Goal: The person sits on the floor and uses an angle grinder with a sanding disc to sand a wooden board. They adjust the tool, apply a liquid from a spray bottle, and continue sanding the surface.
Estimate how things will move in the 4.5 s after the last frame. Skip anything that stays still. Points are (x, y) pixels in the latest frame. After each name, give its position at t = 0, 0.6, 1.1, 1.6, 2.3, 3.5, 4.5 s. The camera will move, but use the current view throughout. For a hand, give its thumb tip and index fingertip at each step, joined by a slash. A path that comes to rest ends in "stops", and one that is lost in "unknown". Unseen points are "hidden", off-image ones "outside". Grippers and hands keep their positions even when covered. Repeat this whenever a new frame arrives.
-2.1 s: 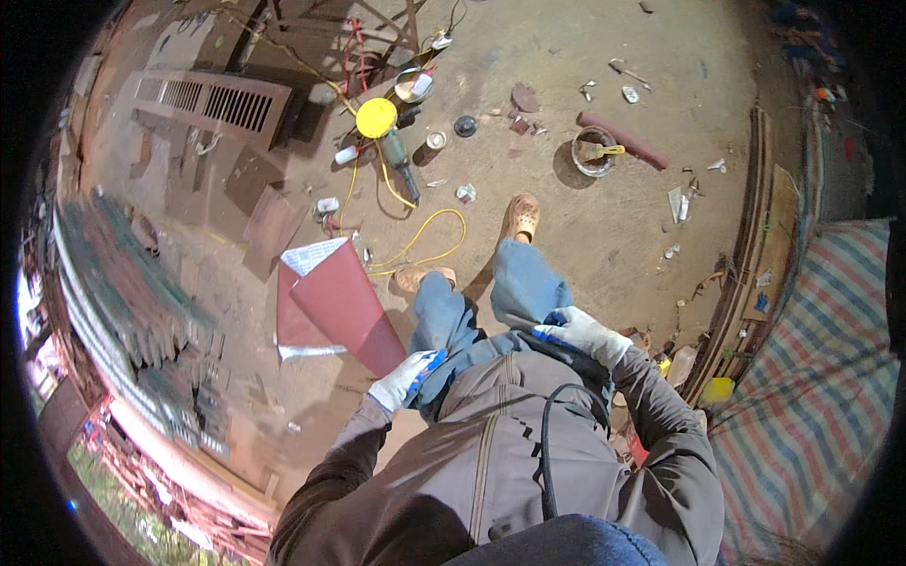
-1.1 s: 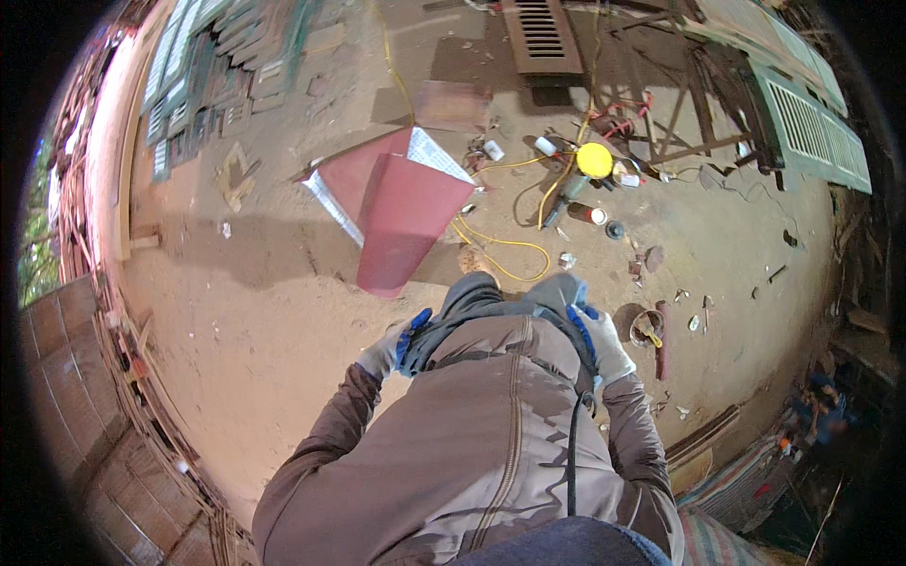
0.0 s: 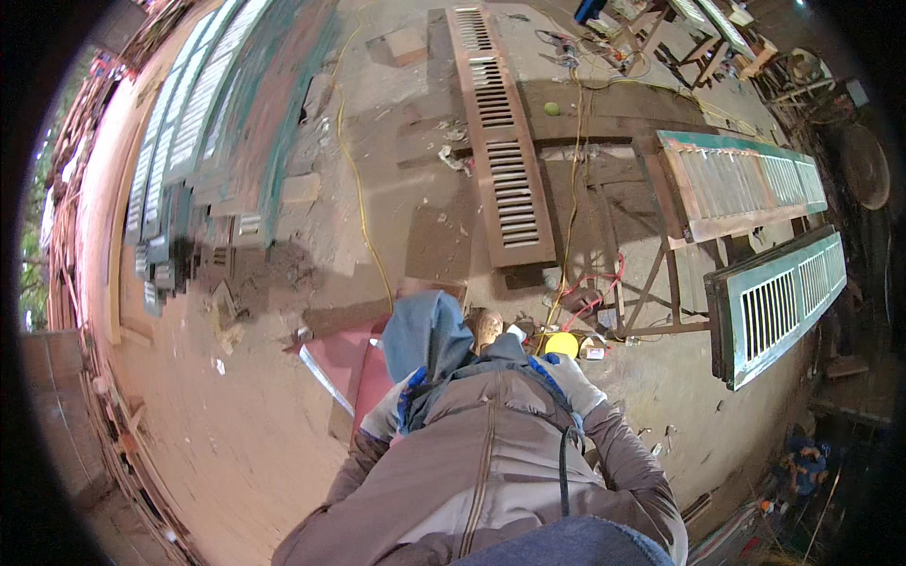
left hand: (415, 379)/(430, 371) (389, 180)/(404, 190) (347, 104)/(364, 113) (406, 72)/(419, 78) (406, 69)/(420, 73) (658, 31)/(649, 33) (746, 55)/(743, 48)
right hand: (529, 369)/(534, 369) (487, 194)/(487, 204) (446, 68)/(452, 80) (488, 45)/(495, 60) (484, 45)/(488, 68) (682, 147)/(700, 187) (771, 160)/(770, 168)

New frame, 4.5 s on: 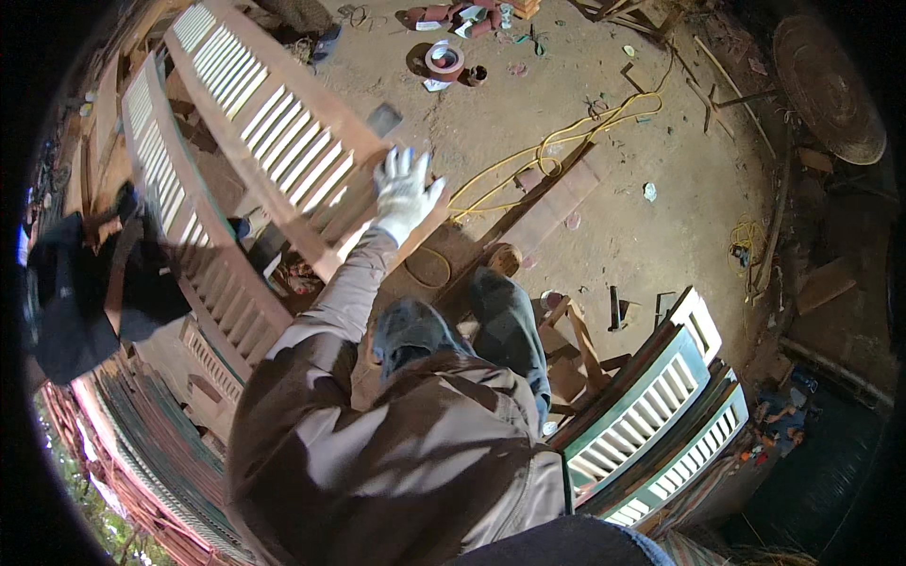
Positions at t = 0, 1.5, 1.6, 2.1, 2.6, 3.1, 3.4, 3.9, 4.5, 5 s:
red-handled metal scissors: hidden (580, 132) (572, 134) (594, 99) (505, 286) (415, 448) (318, 456) (279, 531) (240, 501) (284, 552)
left hand: (440, 181)/(423, 156) (577, 167)/(558, 161) (578, 168)/(559, 163) (602, 129)/(595, 130) (556, 253)/(538, 233) (508, 468)/(535, 483) (516, 460)/(538, 479) (530, 499)/(549, 504) (392, 565)/outside (402, 554)/(417, 565)
right hand: (551, 415)/(553, 415) (572, 132)/(572, 137) (572, 134)/(570, 138) (605, 84)/(606, 83) (516, 286)/(508, 283) (387, 455)/(396, 445) (302, 460)/(308, 452) (276, 529)/(278, 527) (243, 509)/(247, 504) (295, 561)/(296, 555)

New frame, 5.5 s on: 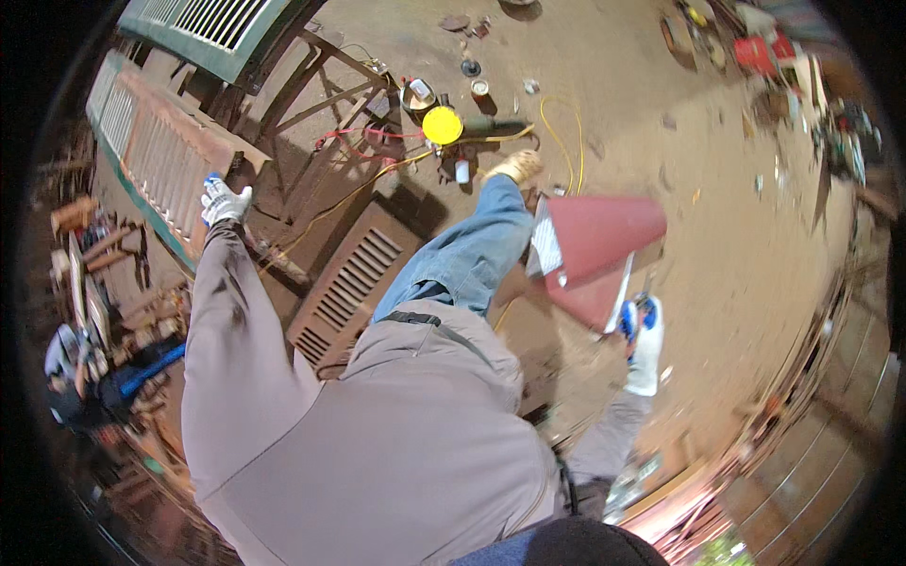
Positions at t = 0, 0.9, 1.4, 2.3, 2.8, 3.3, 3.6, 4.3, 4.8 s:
red-handled metal scissors: (636, 311) (655, 55) (602, 23) (486, 39) (470, 48) stops
orange paper cup: (480, 89) (480, 89) (480, 89) (477, 88) (468, 76) (472, 76) (472, 74) (464, 73) (464, 75)
left hand: (250, 189)/(214, 174) (587, 105)/(587, 110) (622, 58)/(619, 63) (475, 84)/(470, 95) (469, 70)/(449, 81) (472, 73)/(450, 80) (470, 70)/(451, 78) (463, 68)/(448, 78) (459, 69)/(446, 82)
right hand: (641, 304)/(642, 298) (652, 58)/(645, 60) (607, 17)/(606, 26) (494, 45)/(478, 44) (478, 43)/(463, 47) (478, 39)/(463, 44) (476, 38)/(462, 44) (471, 50)/(456, 52) (469, 43)/(453, 46)

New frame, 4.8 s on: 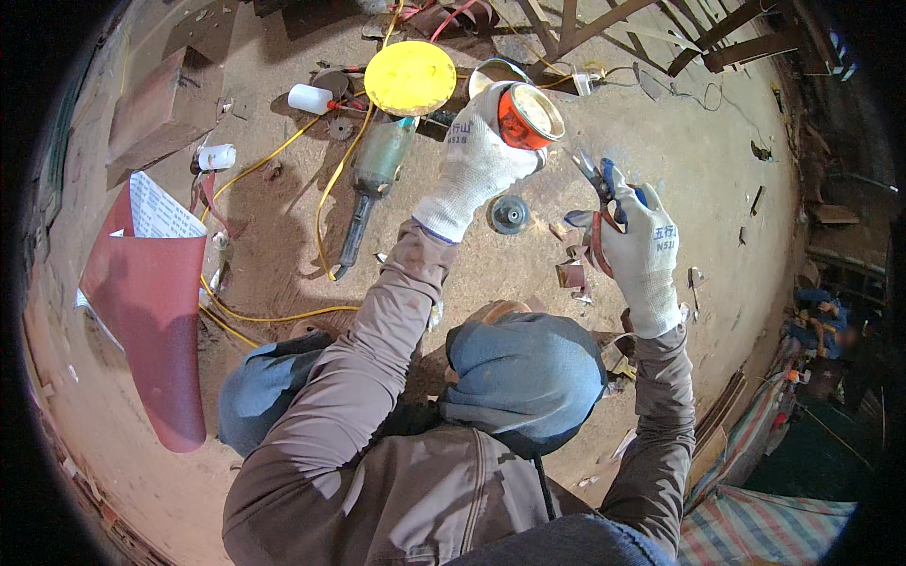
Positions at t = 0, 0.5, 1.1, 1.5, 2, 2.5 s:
red-handled metal scissors: (602, 194) (595, 187) (585, 187) (596, 194) (558, 183) (581, 184)
orange paper cup: (529, 117) (531, 115) (512, 127) (516, 122) (509, 120) (517, 123)
left hand: (544, 152)/(524, 93) (545, 151)/(520, 92) (531, 168)/(509, 103) (529, 165)/(516, 90) (541, 155)/(495, 94) (519, 152)/(502, 89)
right hand: (602, 211)/(614, 168) (597, 211)/(603, 165) (588, 210)/(593, 165) (593, 215)/(601, 169) (549, 194)/(560, 160) (587, 205)/(591, 166)

